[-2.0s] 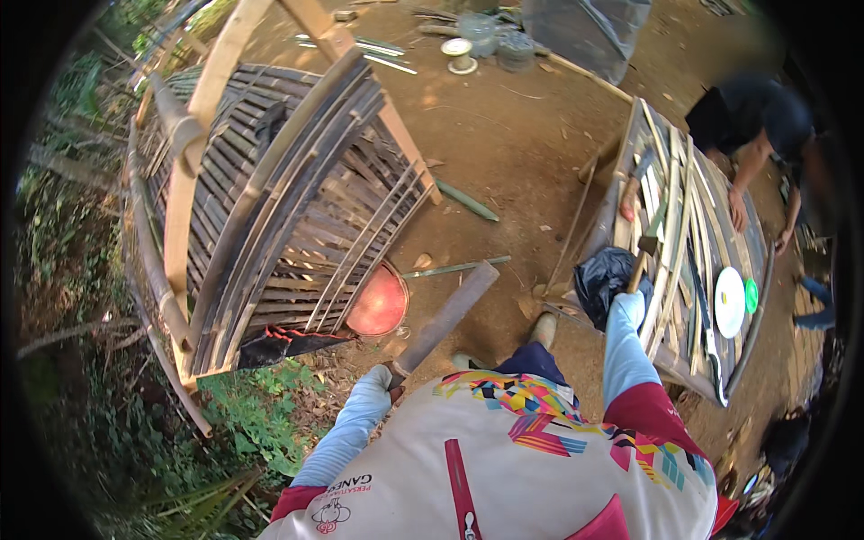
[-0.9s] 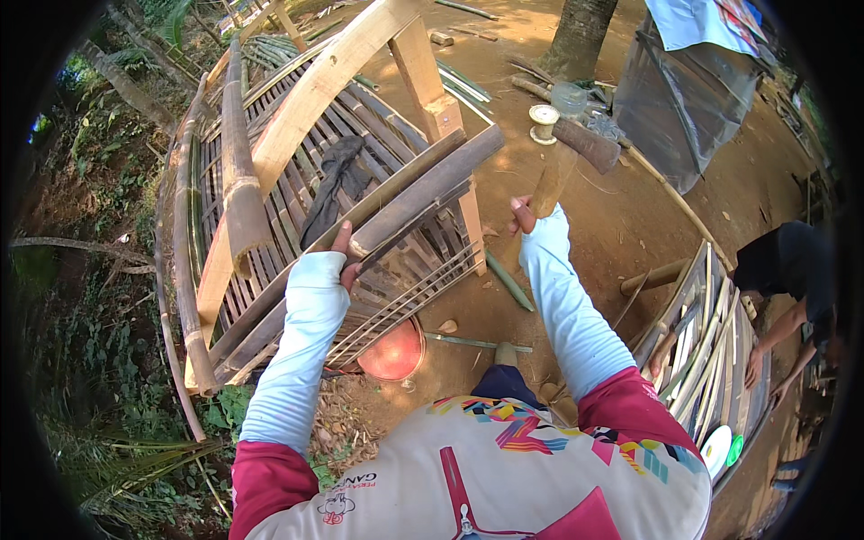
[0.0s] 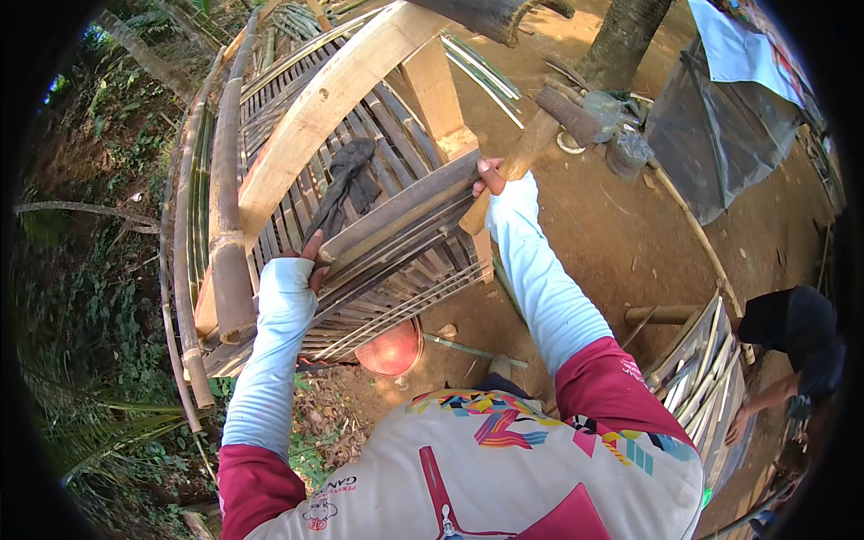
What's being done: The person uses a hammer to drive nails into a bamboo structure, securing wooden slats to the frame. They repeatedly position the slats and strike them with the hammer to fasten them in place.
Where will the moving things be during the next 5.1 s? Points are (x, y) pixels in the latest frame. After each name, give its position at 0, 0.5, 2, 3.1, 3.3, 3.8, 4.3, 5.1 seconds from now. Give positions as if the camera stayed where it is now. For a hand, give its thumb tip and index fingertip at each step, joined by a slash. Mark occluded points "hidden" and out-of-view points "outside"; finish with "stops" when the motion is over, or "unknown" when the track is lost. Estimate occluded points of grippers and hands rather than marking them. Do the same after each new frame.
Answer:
wooden-handled hammer: (536, 140) (526, 144) (504, 147) (521, 195) (521, 204) (509, 201) (506, 155) (499, 151)
dark bamboo slat: (340, 247) (340, 243) (408, 186) (381, 196) (388, 191) (391, 186) (403, 192) (411, 191)
left hand: (320, 270)/(319, 233) (329, 263)/(323, 223) (401, 198)/(418, 176) (403, 203)/(381, 184) (406, 201)/(382, 184) (402, 198)/(392, 178) (405, 197)/(430, 143) (406, 198)/(429, 140)
right hand: (479, 163)/(488, 164) (473, 165)/(483, 166) (461, 163)/(465, 168) (479, 200)/(481, 205) (482, 209)/(483, 214) (467, 215)/(471, 217) (460, 172)/(466, 175) (457, 165)/(463, 170)

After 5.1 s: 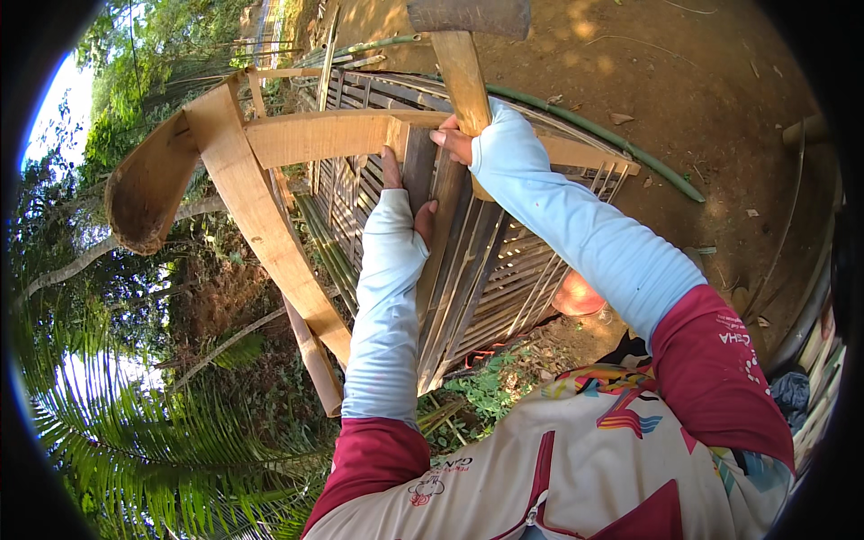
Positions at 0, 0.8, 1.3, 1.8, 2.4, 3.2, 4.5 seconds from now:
wooden-handled hammer: (463, 78) (469, 80) (506, 78) (462, 54) outside outside outside
dark bamboo slat: (414, 200) (416, 194) (422, 188) (400, 293) (420, 256) (336, 261) (362, 289)
left hand: (423, 204)/(382, 148) (425, 193)/(383, 150) (436, 191)/(404, 181) (418, 190)/(419, 188) (424, 316)/(382, 316) (407, 315)/(379, 318) (379, 324)/(367, 332)
right hand: (434, 138)/(452, 130) (438, 144)/(454, 137) (466, 137)/(479, 134) (436, 121)/(450, 110) (462, 6)/(474, 0) outside (397, 43)/(405, 35)

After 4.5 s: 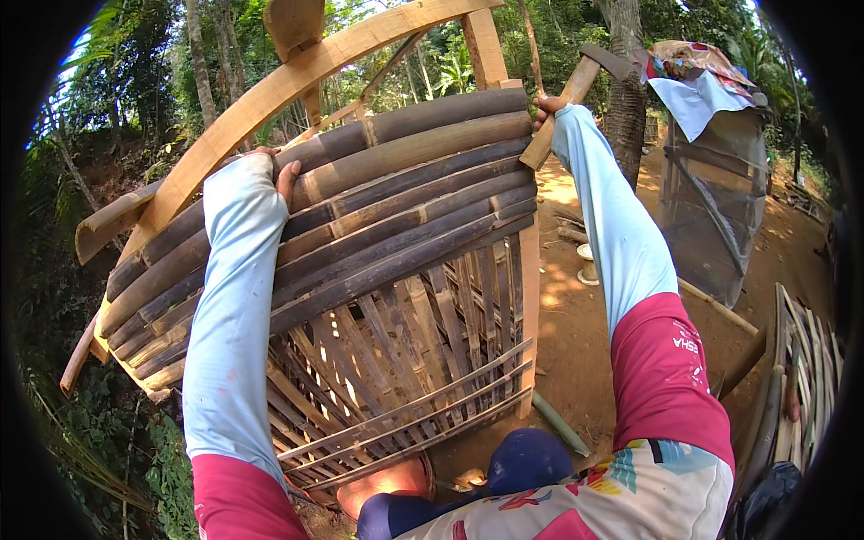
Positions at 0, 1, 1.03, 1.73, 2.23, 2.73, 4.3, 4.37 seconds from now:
wooden-handled hammer: (574, 90) (578, 81) (574, 82) (589, 106) (594, 124) (601, 143) (559, 136) (565, 136)
dark bamboo slat: (311, 153) (333, 137) (334, 136) (292, 210) (316, 256) (318, 270) (425, 142) (442, 136)
left hand: (290, 164)/(270, 157) (309, 161)/(286, 166) (307, 161)/(284, 167) (328, 173)/(313, 165) (329, 184)/(307, 186) (322, 197)/(302, 198) (427, 137)/(431, 104) (456, 128)/(465, 100)
right hand: (532, 98)/(534, 105) (546, 92)/(550, 98) (543, 93)/(549, 100) (553, 109)/(554, 120) (565, 132)/(560, 146) (571, 150)/(568, 161) (518, 134)/(522, 144) (520, 134)/(524, 144)

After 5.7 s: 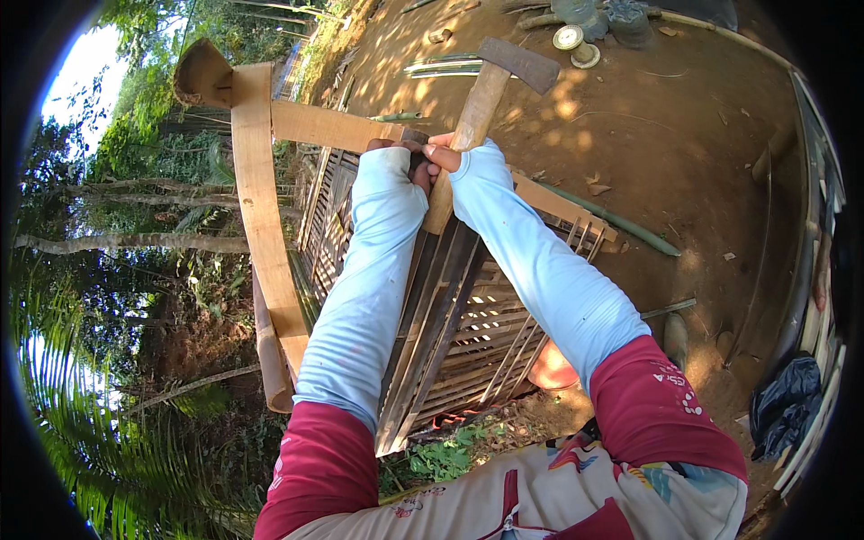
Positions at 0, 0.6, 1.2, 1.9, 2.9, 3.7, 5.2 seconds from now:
wooden-handled hammer: (479, 108) (471, 100) (454, 101) (514, 256) (457, 183) (448, 182) (464, 189)
dark bamboo slat: (404, 182) (410, 170) (409, 160) (409, 154) (405, 160) (403, 159) (401, 170)
left hand: (419, 171)/(414, 150) (421, 153)/(411, 142) (412, 153)/(417, 149) (416, 150)/(410, 149) (411, 150)/(406, 148) (411, 147)/(407, 145) (406, 163)/(386, 149)
right hand: (427, 149)/(430, 145) (420, 142)/(423, 141) (418, 151)/(428, 142) (483, 296)/(493, 290) (467, 236)/(472, 192) (461, 232)/(469, 194) (477, 244)/(473, 202)

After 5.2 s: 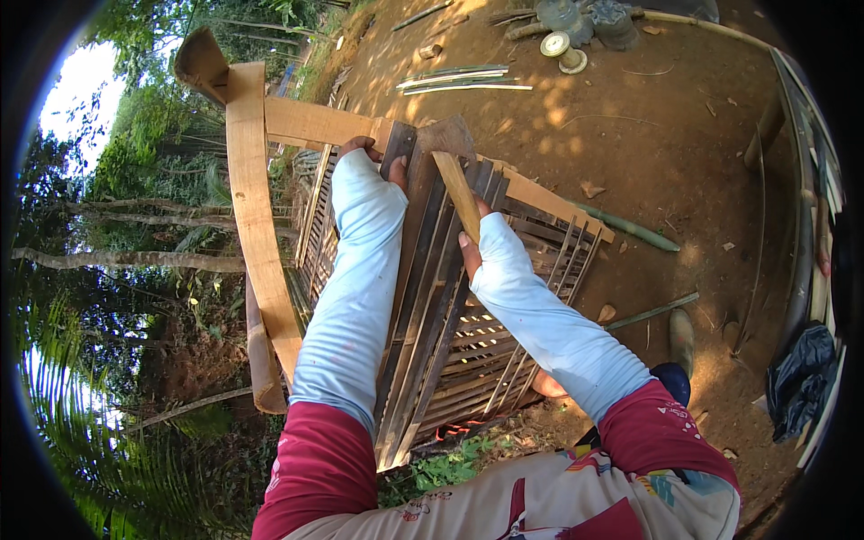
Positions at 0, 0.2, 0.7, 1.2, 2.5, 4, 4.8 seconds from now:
wooden-handled hammer: (455, 182) (455, 173) (461, 173) (447, 173) (526, 188) (487, 165) (445, 177)
dark bamboo slat: (391, 165) (390, 163) (376, 171) (375, 170) (374, 172) (360, 181) (358, 185)
left hand: (396, 157)/(377, 144) (399, 153)/(381, 171) stops
right hand: (471, 238)/(465, 194) (463, 224)/(463, 181) (464, 223)/(467, 180) (452, 221)/(455, 184) (464, 221)/(481, 189) (464, 220)/(475, 193) (449, 225)/(456, 196)

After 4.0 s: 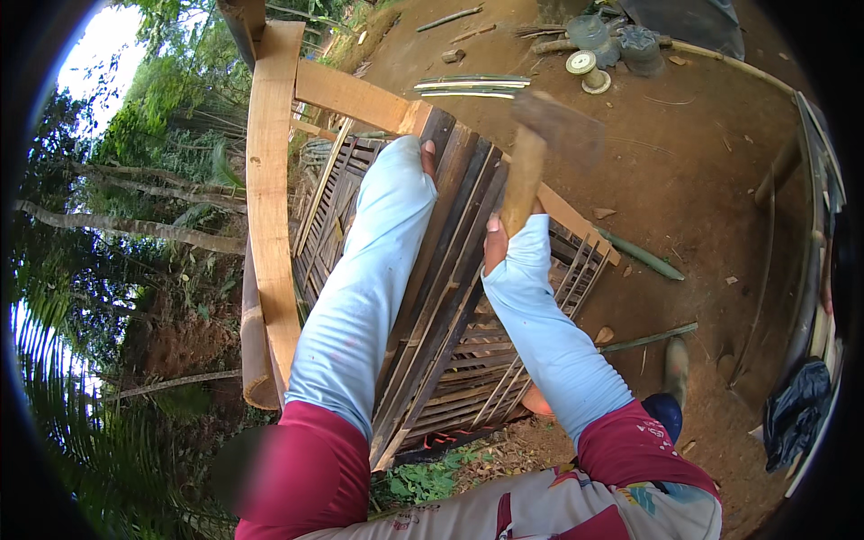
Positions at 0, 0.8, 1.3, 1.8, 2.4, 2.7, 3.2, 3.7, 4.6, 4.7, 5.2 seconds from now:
wooden-handled hammer: (527, 165) (478, 172) (530, 174) (577, 195) (543, 254) (625, 342) (690, 500) (709, 523) hidden (740, 536) hidden
dark bamboo slat: (428, 142) (429, 143) (428, 141) (432, 137) (425, 144) (393, 191) (383, 381) stops
left hand: (426, 144)/(413, 160) (427, 141)/(416, 159) (425, 142)/(416, 159) (430, 138)/(419, 156) (435, 149)/(418, 161) (429, 190)/(401, 160) (424, 207)/(422, 208) (550, 260)/(526, 239) (787, 406)/(783, 402) (787, 407)/(783, 404) (788, 402)/(784, 397)
right hand: (496, 219)/(510, 192) (475, 223)/(486, 193) (490, 220)/(508, 196) (506, 215)/(521, 195) (533, 301)/(543, 290) (627, 379)/(629, 379) (672, 525)/(672, 524) outside unknown

